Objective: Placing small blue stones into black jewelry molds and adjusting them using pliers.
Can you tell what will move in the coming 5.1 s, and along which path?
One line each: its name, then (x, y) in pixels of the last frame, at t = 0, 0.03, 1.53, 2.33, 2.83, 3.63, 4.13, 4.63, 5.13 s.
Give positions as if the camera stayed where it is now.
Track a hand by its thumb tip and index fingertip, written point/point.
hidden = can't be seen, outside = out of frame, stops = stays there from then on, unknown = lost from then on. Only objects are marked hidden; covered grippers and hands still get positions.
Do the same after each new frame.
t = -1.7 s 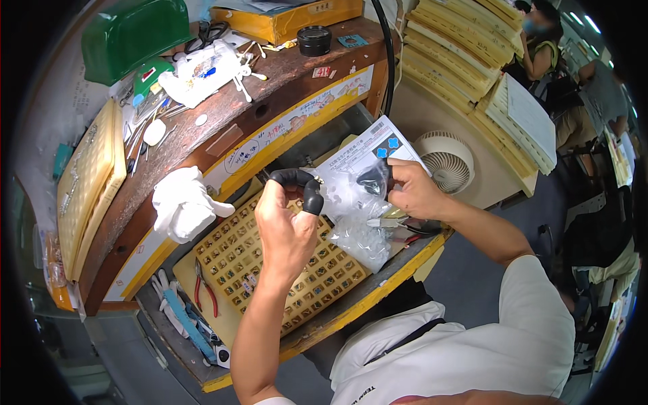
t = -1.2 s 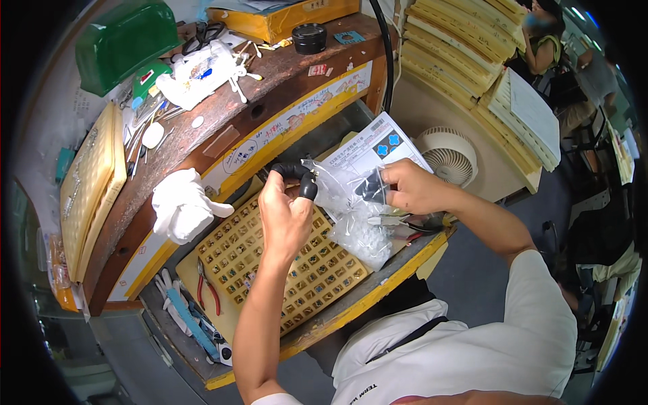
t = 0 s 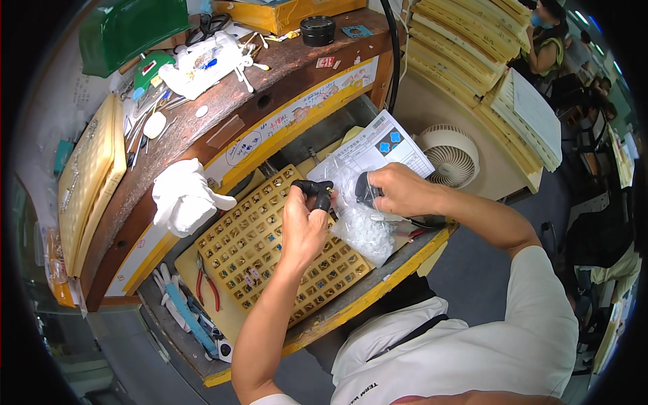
small gold earring: (330, 189) (330, 189) (337, 261) (354, 269) (344, 273) (342, 278) (331, 273) (336, 272) (340, 273)
left hand: (323, 195)/(321, 194) (323, 194)/(321, 194) (335, 275)/(322, 260) (351, 288)/(342, 274) (345, 289)/(339, 278) (339, 291)/(335, 285) (336, 285)/(329, 279) stops
right hand: (378, 202)/(380, 193) (378, 202)/(380, 193) (364, 264)/(353, 253) (370, 279)/(359, 265) (358, 279)/(351, 274) (354, 287)/(343, 275) (354, 266)/(345, 257) (354, 276)/(342, 270) (356, 274)/(351, 264)

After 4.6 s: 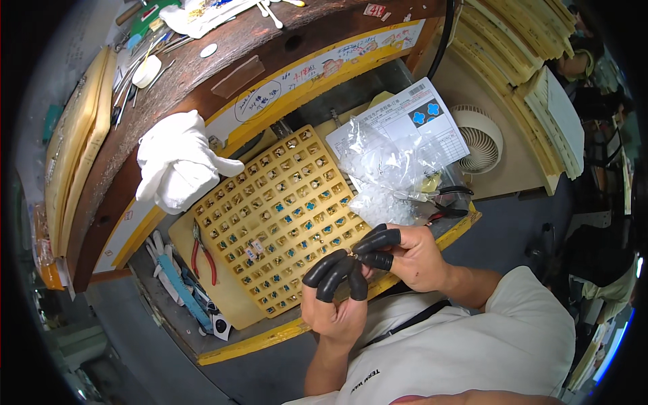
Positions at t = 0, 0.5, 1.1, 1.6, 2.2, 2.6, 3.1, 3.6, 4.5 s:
small gold earring: (351, 254) (355, 255) (359, 254) hidden hidden hidden hidden (388, 213) (390, 231)
left hand: (357, 266)/(347, 259) (354, 266)/(348, 259) (355, 268)/(352, 261) (344, 269)/(341, 261) (337, 253)/(335, 243) (347, 206)/(353, 189) (342, 206)/(351, 187) (365, 236)/(374, 212) (376, 251)/(379, 236)
right hand: (370, 260)/(359, 252) (373, 258)/(369, 246) (378, 256)/(374, 249) (424, 155)/(417, 139) (440, 181)/(431, 168) (409, 180)/(410, 173) (407, 180)/(410, 173) (421, 209)/(417, 198) (407, 236)/(406, 223)

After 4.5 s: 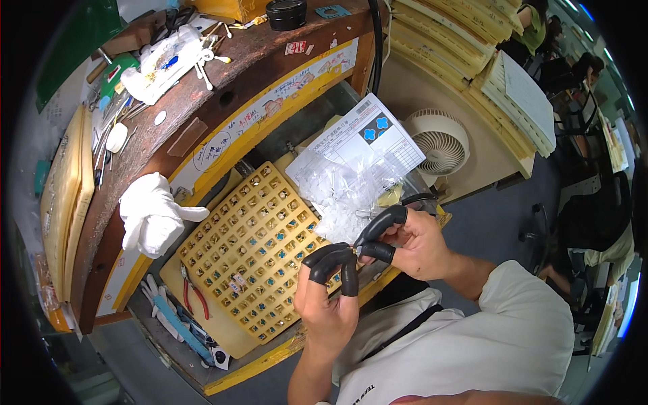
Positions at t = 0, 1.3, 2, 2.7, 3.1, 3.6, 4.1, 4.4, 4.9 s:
clear plastic bag of small parts: (344, 195) (344, 195) (344, 195) (344, 195) (344, 195) (344, 195) (343, 207) (343, 209) (345, 199)
small gold earring: (354, 249) (351, 260) (348, 267) (277, 274) hidden hidden hidden hidden hidden
small gold earring: hidden hidden hidden hidden hidden hidden hidden (280, 238) (307, 262)
left hand: (345, 270)/(343, 255) (342, 275)/(336, 265) (336, 282)/(335, 271) (270, 293)/(266, 278) (228, 289)/(223, 282) (214, 288)/(211, 285) (218, 292)/(215, 280) (274, 260)/(273, 247) (305, 275)/(289, 260)
right hand: (373, 251)/(368, 239) (368, 259)/(356, 253) (361, 269)/(351, 262) (345, 270)/(338, 254) (362, 258)/(353, 248) (394, 187)/(404, 184) (373, 193)/(377, 190) (364, 199)/(366, 194) (387, 186)/(377, 179)

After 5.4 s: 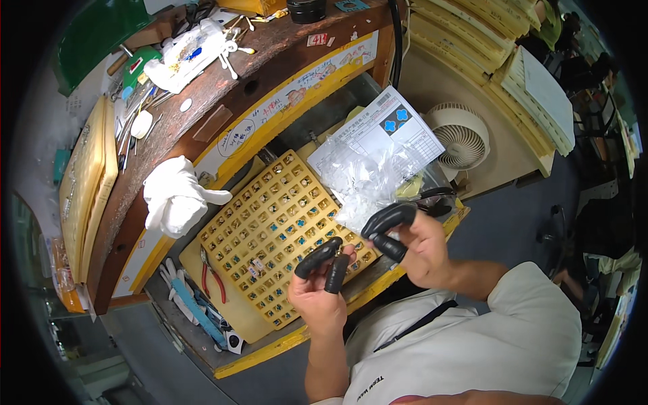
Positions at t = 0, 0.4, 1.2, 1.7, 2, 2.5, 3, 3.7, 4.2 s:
small gold earring: (341, 249) (347, 247) (349, 255) (354, 261) (348, 259) (350, 260) (352, 265) (356, 267) hidden
left hand: (341, 264)/(329, 249) (349, 266)/(341, 255) (347, 271)/(340, 262) (349, 272)/(343, 265) (342, 271)/(335, 262) (344, 276)/(341, 262) (348, 280)/(344, 266) (355, 283)/(349, 270) (355, 285)/(353, 271)
right hand: (382, 244)/(376, 231) (367, 257)/(358, 244) (372, 253)/(365, 248) (372, 255)/(362, 250) (372, 258)/(361, 250) (373, 265)/(363, 256) (373, 268)/(361, 258) (387, 267)/(383, 260) (381, 270)/(379, 265)

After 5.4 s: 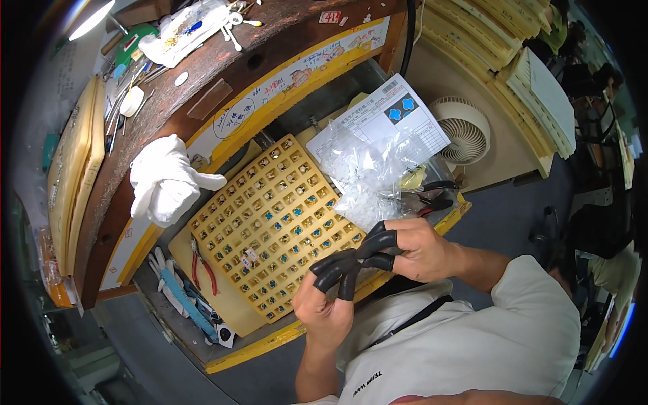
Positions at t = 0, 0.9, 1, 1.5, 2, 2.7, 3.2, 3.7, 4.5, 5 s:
black-handled pliers with white tips: (422, 193) (422, 193) (422, 193) (422, 194) (421, 221) (362, 307) (365, 311) (366, 313) (383, 297) (443, 195)
small gold earring: (360, 260) (358, 264) (354, 264) (323, 269) (319, 281) (320, 288) (327, 293) (329, 299) hidden hidden
left hand: (347, 274)/(347, 262) (355, 274)/(343, 262) (349, 274)/(337, 264) (321, 283)/(314, 270) (324, 288)/(309, 274) (319, 299)/(310, 278) (325, 305)/(316, 288) (324, 310)/(318, 291) (217, 275)/(219, 255) (220, 273)/(209, 277)
right hand: (381, 261)/(364, 255) (373, 260)/(362, 247) (372, 264)/(363, 252) (440, 211)/(442, 202) (438, 226)/(436, 215) (384, 312)/(372, 325) (383, 314)/(379, 331) (382, 315)/(386, 333) (405, 300)/(394, 314) (459, 213)/(465, 208)

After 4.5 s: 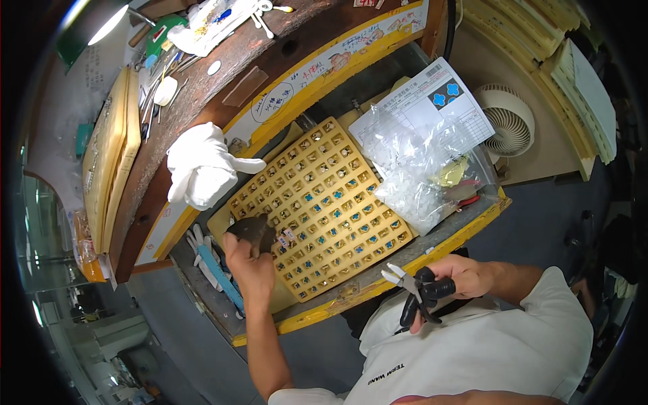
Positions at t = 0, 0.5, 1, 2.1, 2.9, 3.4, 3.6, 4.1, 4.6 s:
black-handled pliers with white tips: (413, 288) (483, 188) (479, 191) stops
small gold earring: hidden hidden hidden hidden (401, 215) (392, 233) (387, 234) (391, 241) (392, 240)
left hand: (255, 252)/(257, 233) (257, 250)/(246, 254) (283, 228)/(275, 218) (385, 167)/(380, 161) (399, 230)/(388, 217) (392, 248)/(382, 239) (387, 248)/(378, 240) (384, 250)/(376, 243) (388, 255)/(384, 247)
right hand: (434, 293)/(422, 306) (498, 209)/(504, 204) (478, 184)/(480, 181) (425, 166)/(430, 161) (427, 222)/(420, 205) (406, 236)/(400, 224) (404, 240)/(398, 227) (409, 245)/(403, 231) (410, 245)/(405, 231)

